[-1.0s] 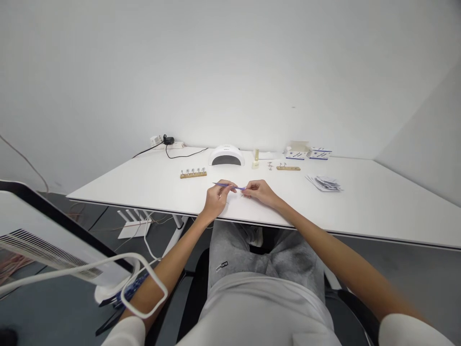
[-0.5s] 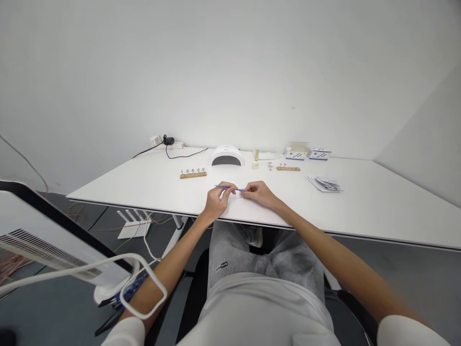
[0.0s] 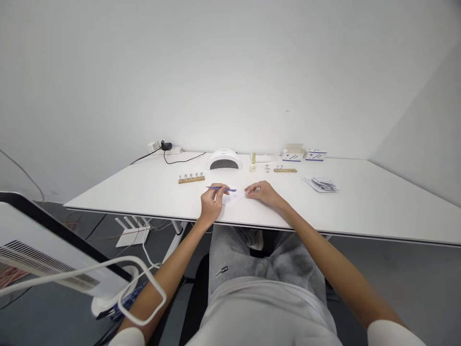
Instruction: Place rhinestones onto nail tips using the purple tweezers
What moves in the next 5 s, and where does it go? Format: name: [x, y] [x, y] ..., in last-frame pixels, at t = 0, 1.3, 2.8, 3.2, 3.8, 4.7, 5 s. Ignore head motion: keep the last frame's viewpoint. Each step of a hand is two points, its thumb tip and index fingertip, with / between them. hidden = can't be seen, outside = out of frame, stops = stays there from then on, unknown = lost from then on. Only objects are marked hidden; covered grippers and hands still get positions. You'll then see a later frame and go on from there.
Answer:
purple tweezers: [221, 188] [211, 190] [212, 189] [212, 189] [213, 189] [223, 202] [222, 202]
left hand: [224, 187]/[228, 188] [212, 183]/[210, 175] [214, 183]/[212, 175] [214, 183]/[213, 176] [218, 188]/[221, 181] [235, 202]/[234, 199] [235, 202]/[234, 199]
right hand: [247, 195]/[247, 195] [289, 222]/[281, 221] unknown

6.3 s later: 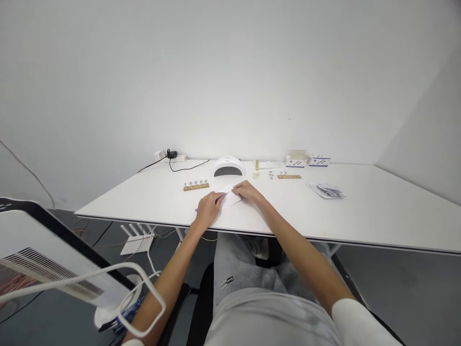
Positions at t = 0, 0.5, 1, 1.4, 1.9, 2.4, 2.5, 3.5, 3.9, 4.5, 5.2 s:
purple tweezers: [211, 203] [212, 205] [211, 205] [210, 202] [209, 202] [210, 202] [211, 202] [212, 199] [210, 200] [223, 203] [226, 207]
nail tip on small metal stand: [239, 201] [239, 201] [239, 201] [239, 201] [239, 201] [239, 201] [239, 201] [239, 201] [239, 201] [252, 199] [250, 202]
left hand: [223, 197]/[225, 195] [223, 200]/[223, 200] [223, 200]/[222, 201] [222, 200]/[222, 200] [222, 199]/[222, 201] [223, 199]/[223, 200] [224, 200]/[223, 199] [224, 196]/[224, 197] [222, 196]/[223, 196] [234, 199]/[236, 198] [241, 203]/[242, 203]
right hand: [233, 192]/[239, 194] [230, 193]/[232, 195] [229, 194]/[232, 196] [228, 195]/[232, 198] [228, 196]/[232, 199] [228, 195]/[233, 199] [229, 195]/[232, 198] [234, 187]/[232, 188] [267, 198]/[259, 191] [252, 200]/[252, 199] [249, 200]/[250, 200]

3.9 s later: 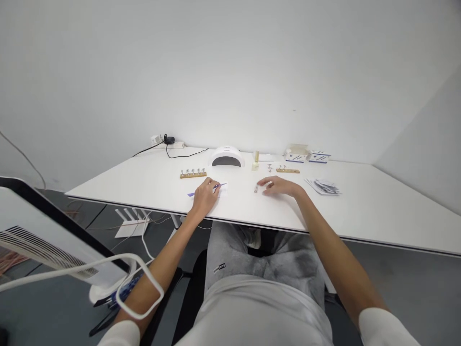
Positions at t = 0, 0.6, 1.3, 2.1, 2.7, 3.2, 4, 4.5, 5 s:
purple tweezers: [207, 189] [220, 193] [223, 197] [224, 196] [223, 196] [223, 194] [228, 185] stops
nail tip on small metal stand: [256, 189] [250, 190] [248, 193] [247, 194] [247, 195] [247, 193] stops
left hand: [220, 186]/[221, 185] [232, 189]/[233, 188] [239, 194]/[239, 194] [238, 194]/[239, 194] [235, 195]/[238, 197] [234, 192]/[239, 190] [228, 181]/[227, 182] stops
right hand: [265, 190]/[258, 183] [250, 192]/[249, 190] [247, 191]/[248, 191] [246, 194]/[247, 193] [246, 194]/[247, 194] [246, 194]/[247, 193] stops

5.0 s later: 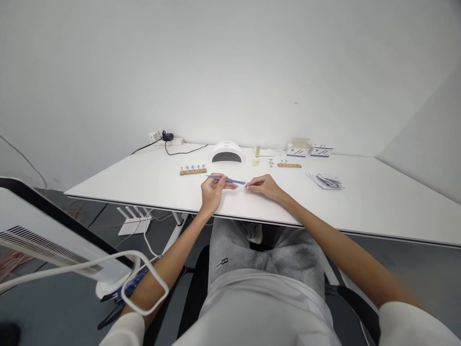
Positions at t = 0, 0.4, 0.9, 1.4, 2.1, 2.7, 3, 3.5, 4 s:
nail tip on small metal stand: [246, 186] [247, 185] [248, 184] [248, 184] [250, 180] [289, 153] [294, 158] [291, 160] [289, 162]
right hand: [247, 188]/[246, 186] [248, 185]/[247, 184] [249, 184]/[248, 183] [248, 185]/[247, 184] [250, 181]/[249, 180] [286, 151]/[287, 152] [293, 155]/[294, 156] unknown

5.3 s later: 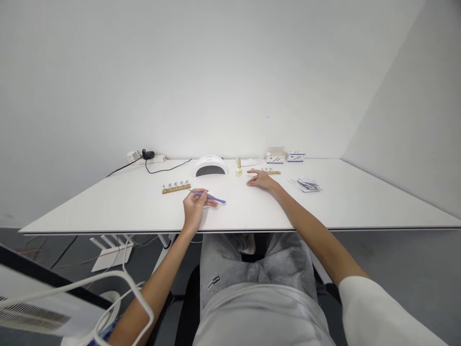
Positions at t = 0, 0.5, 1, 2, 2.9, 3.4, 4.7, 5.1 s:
purple tweezers: [209, 197] [183, 191] [182, 206] stops
nail tip on small metal stand: [251, 180] [246, 186] stops
white rhinestone sheet: [218, 197] [218, 197] [218, 197] [200, 207] [200, 208] stops
left hand: [209, 190]/[206, 192] [182, 183]/[180, 173] [198, 201]/[199, 200] stops
right hand: [248, 185]/[247, 173] [252, 187]/[246, 179] [211, 199]/[211, 190] [207, 196]/[209, 197] stops

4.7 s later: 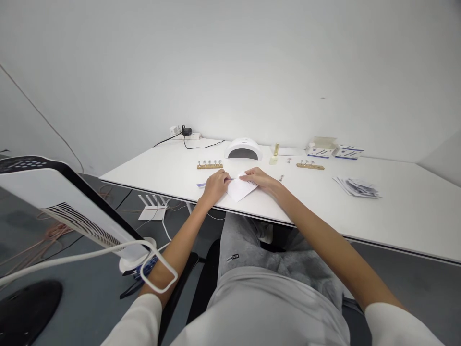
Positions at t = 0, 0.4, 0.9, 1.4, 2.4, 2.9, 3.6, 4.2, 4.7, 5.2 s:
purple tweezers: [215, 182] [215, 181] [215, 181] [215, 180] [222, 180] [231, 183] [232, 183] [237, 181] [234, 173] [243, 178]
nail tip on small metal stand: [282, 178] [282, 178] [282, 178] [282, 178] [274, 179] [258, 186] stops
left hand: [229, 179]/[230, 181] [231, 178]/[231, 179] [230, 178]/[231, 180] [230, 175]/[231, 177] [238, 176]/[238, 178] [247, 182]/[249, 183] [248, 183]/[249, 185] [246, 180]/[251, 176] [236, 169]/[240, 170] [246, 175]/[251, 180]
right hand: [239, 179]/[243, 181] [240, 178]/[242, 179] [239, 178]/[243, 180] [242, 173]/[240, 167] [273, 179]/[274, 179] [257, 186]/[258, 187] stops

